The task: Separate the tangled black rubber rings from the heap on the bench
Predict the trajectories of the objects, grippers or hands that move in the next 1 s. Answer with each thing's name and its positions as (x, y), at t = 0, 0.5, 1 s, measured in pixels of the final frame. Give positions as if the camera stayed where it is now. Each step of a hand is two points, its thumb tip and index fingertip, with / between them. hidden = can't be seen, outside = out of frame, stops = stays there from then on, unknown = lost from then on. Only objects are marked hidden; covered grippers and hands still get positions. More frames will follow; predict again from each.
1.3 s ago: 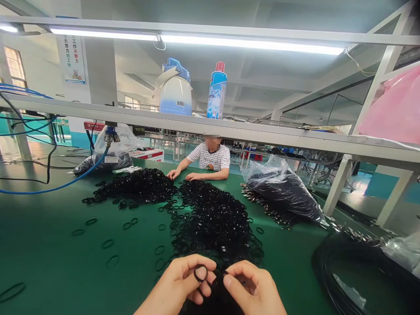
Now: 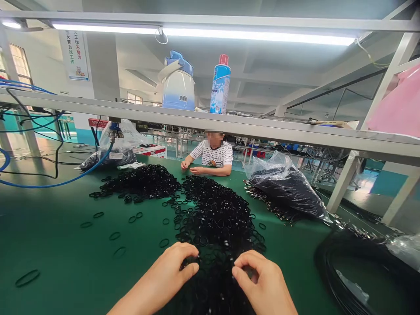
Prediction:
left hand: (197, 262)/(201, 262) (197, 279)/(201, 284) (194, 279)/(196, 285)
right hand: (237, 268)/(234, 276) (227, 285)/(219, 283) (225, 290)/(217, 286)

